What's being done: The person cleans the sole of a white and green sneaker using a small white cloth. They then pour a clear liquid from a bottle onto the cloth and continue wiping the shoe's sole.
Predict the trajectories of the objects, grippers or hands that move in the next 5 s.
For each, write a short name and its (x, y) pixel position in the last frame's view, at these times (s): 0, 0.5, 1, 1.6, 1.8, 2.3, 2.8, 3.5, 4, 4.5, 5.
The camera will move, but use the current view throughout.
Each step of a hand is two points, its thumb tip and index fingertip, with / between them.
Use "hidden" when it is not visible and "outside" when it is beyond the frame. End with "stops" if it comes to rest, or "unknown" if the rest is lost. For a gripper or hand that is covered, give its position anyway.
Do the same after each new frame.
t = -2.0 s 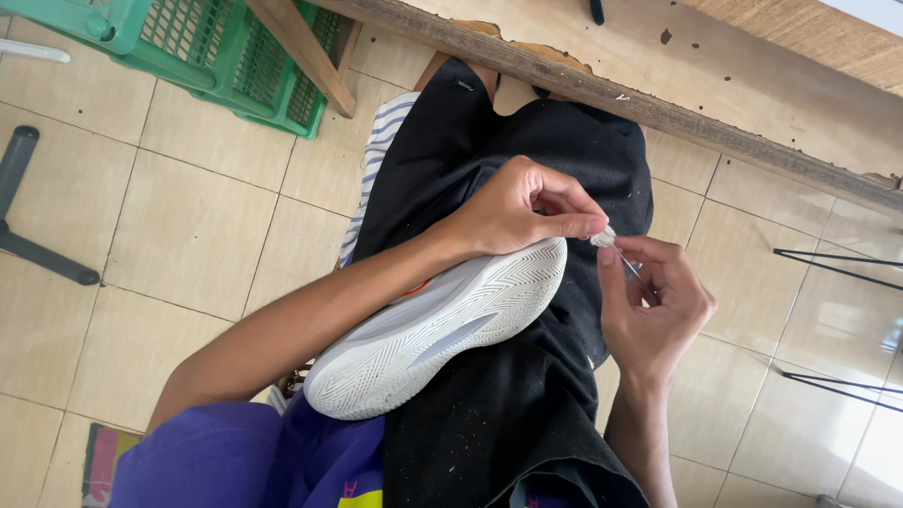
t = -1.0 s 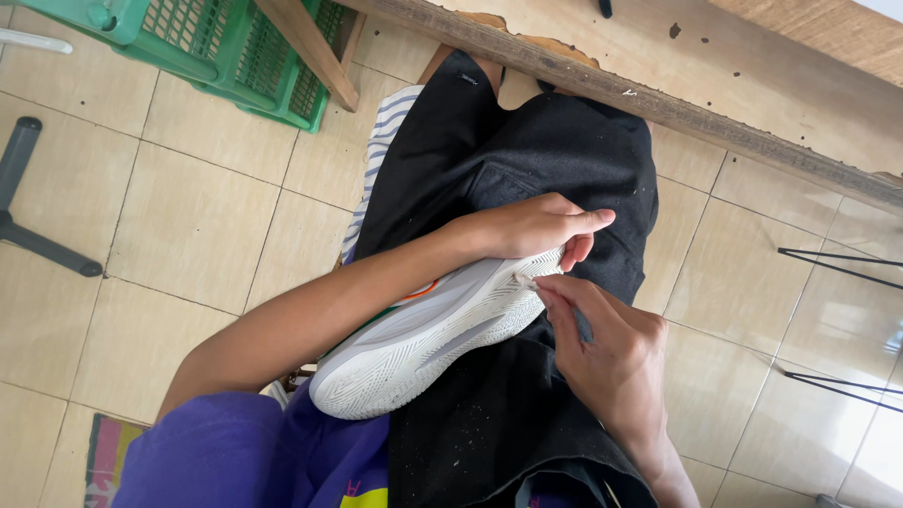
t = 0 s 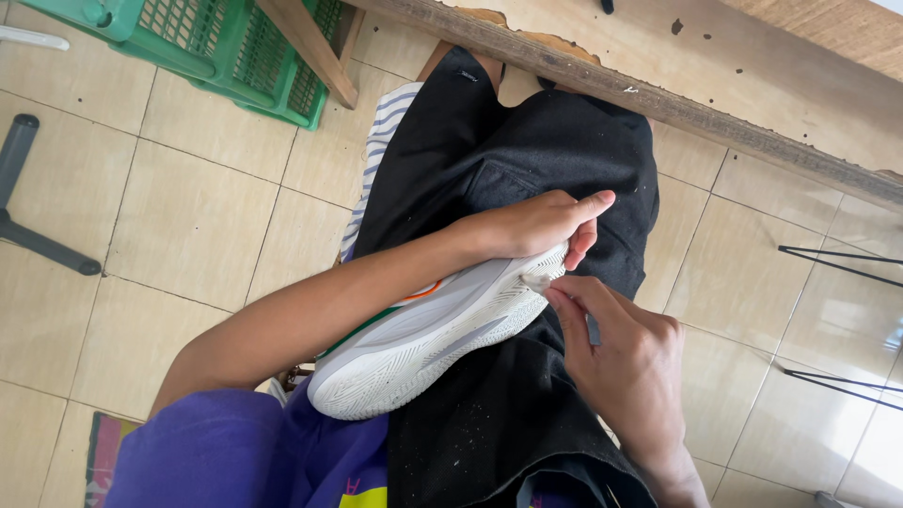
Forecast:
small white cloth: (535, 281) (527, 293) (513, 297) (510, 283) (525, 274) (524, 278) (530, 271) (524, 273) (505, 281) (543, 261) (582, 239)
left hand: (615, 194)/(570, 264) (613, 200)/(571, 251) (614, 204)/(573, 252) (601, 195)/(570, 239) (601, 196)/(571, 242) (603, 192)/(569, 240) (594, 173)/(565, 241) (595, 174)/(567, 237) (593, 181)/(567, 242) (588, 177)/(573, 244) (595, 175)/(601, 221)
right hand: (555, 291)/(556, 294) (564, 301)/(543, 310) (530, 299)/(524, 299) (524, 277)/(524, 291) (540, 272)/(530, 279) (544, 281)/(536, 281) (560, 274)/(551, 289) (541, 274)/(551, 294) (518, 272)/(516, 290) (558, 260)/(555, 286) (595, 237)/(577, 250)

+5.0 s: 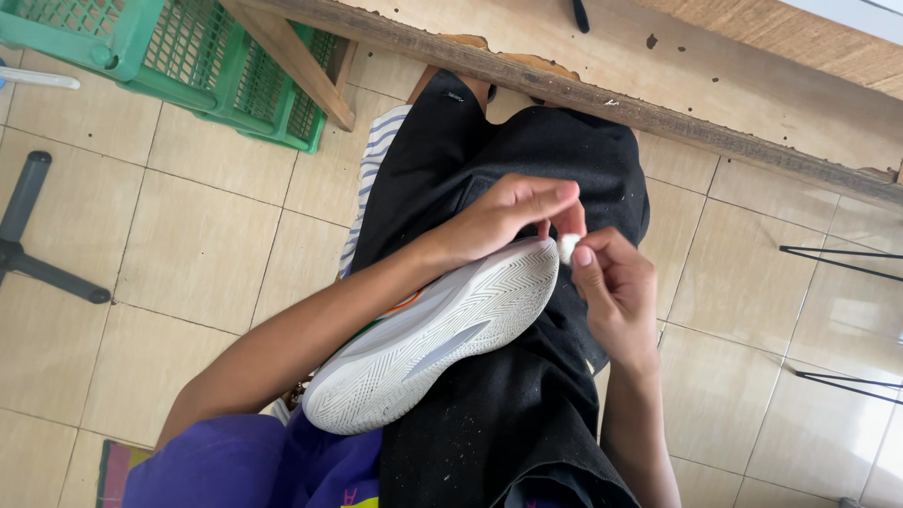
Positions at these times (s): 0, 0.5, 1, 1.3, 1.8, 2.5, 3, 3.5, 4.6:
small white cloth: (569, 248) (588, 226) (593, 232) (595, 236) (590, 239) (588, 244) (594, 224) (585, 231) (500, 298)
left hand: (574, 187)/(584, 230) (583, 236)/(591, 208) (588, 242)/(593, 218) (587, 252)/(590, 219) (581, 259)/(581, 240) (582, 247)/(581, 227) (580, 243)/(582, 222) (576, 237)/(582, 222) (598, 208)/(539, 274)
right hand: (581, 246)/(565, 259) (593, 231)/(596, 226) (593, 240)/(602, 229) (592, 242)/(600, 232) (594, 245)/(596, 236) (577, 247)/(583, 232) (575, 242)/(586, 231) (589, 235)/(589, 234) (530, 293)/(505, 296)

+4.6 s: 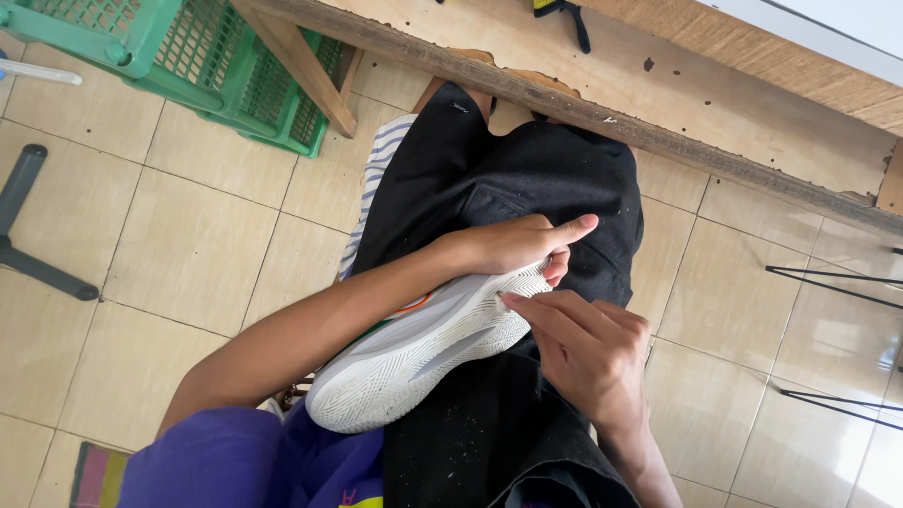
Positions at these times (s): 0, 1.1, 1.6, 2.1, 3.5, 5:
small white cloth: (504, 301) (515, 286) (502, 296) (523, 305) (562, 268) (562, 285)
left hand: (599, 218)/(540, 280) (590, 210)/(546, 264) (579, 230)/(545, 268) (580, 233)/(550, 272) (578, 227)/(546, 257) (536, 258)/(575, 259)
right hand: (533, 296)/(509, 298) (530, 289)/(523, 282) (539, 311)/(512, 302) (538, 308)/(526, 303) (598, 270)/(564, 266) (575, 288)/(571, 282)

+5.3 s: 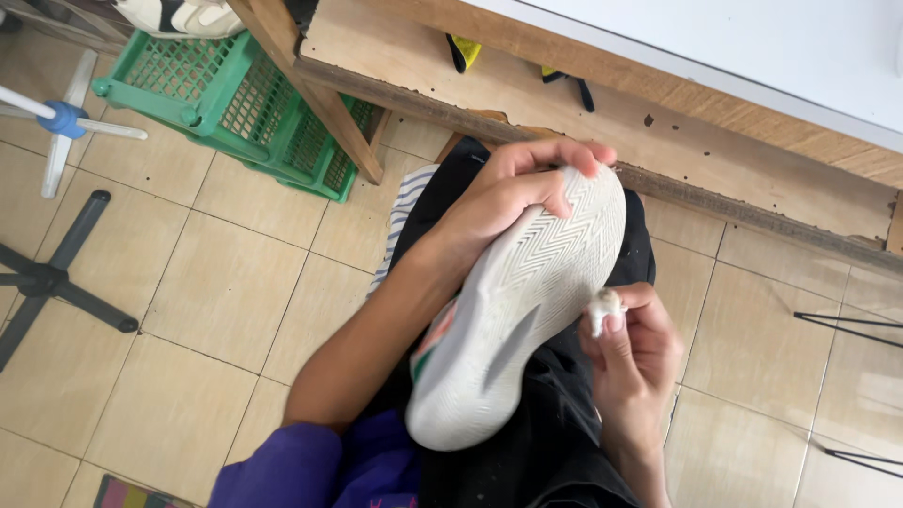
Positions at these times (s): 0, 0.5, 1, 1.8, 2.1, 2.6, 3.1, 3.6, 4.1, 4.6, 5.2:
white and green sneaker: (515, 303) (488, 294) (484, 300) (515, 300) (568, 234) outside hidden hidden hidden hidden hidden
small white cloth: (605, 309) (512, 321) (514, 363) (546, 357) (554, 309) (753, 238) (773, 160) outside hidden hidden hidden
left hand: (561, 209)/(593, 180) (517, 227)/(531, 155) (511, 244)/(504, 167) (567, 242)/(566, 170) (581, 210)/(579, 100) outside unknown
right hand: (609, 310)/(597, 318) (534, 327)/(527, 344) (540, 368)/(531, 379) (575, 365)/(571, 383) (578, 326)/(572, 326) (783, 231)/(716, 264) (769, 159)/(718, 171) outside outside (696, 51)/(714, 11) (701, 35)/(698, 2)

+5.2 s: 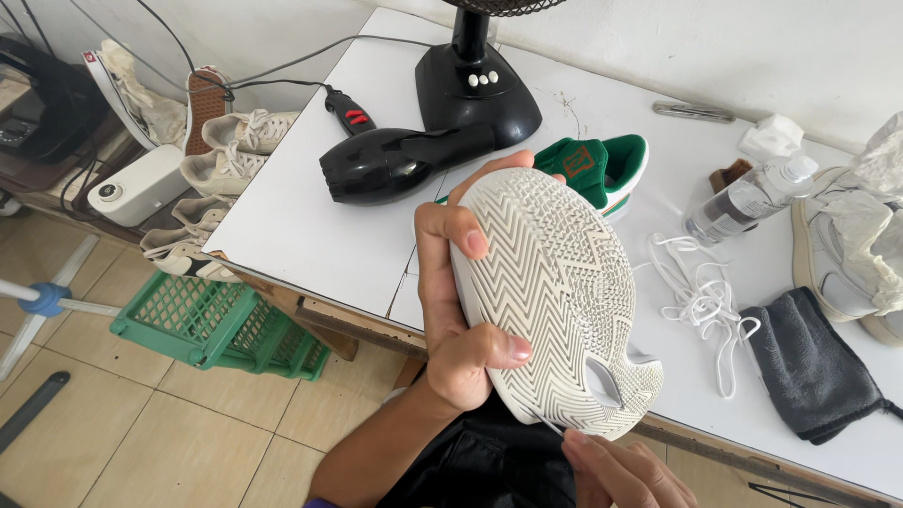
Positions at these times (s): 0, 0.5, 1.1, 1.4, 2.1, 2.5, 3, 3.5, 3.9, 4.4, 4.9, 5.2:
white and green sneaker: (553, 301) (552, 303) (556, 312) (551, 312) (539, 316) (542, 315) (559, 327) (538, 307) (536, 299) stops
thin metal pick: (555, 428) (535, 427) (562, 446) (553, 443) (541, 448) (544, 444) (549, 441) (564, 413) (596, 402) (593, 392) (584, 394) (581, 396)
left hand: (520, 337)/(474, 254) (515, 351)/(474, 269) (521, 359)/(478, 279) (520, 357)/(474, 281) (515, 372)/(461, 304) (518, 370)/(466, 304) (531, 382)/(490, 319) (489, 348)/(448, 276) (482, 324)/(449, 265) (485, 324)/(455, 271) stops
right hand: (583, 433)/(575, 435) (560, 434)/(557, 433) (572, 469)/(588, 450) (580, 451)/(577, 445) (575, 460)/(567, 448) (574, 441)/(564, 452) (576, 439)/(566, 447) (591, 420)/(580, 419) (618, 410)/(617, 406) (616, 400)/(609, 408) (609, 403)/(602, 411) (605, 403)/(601, 411)

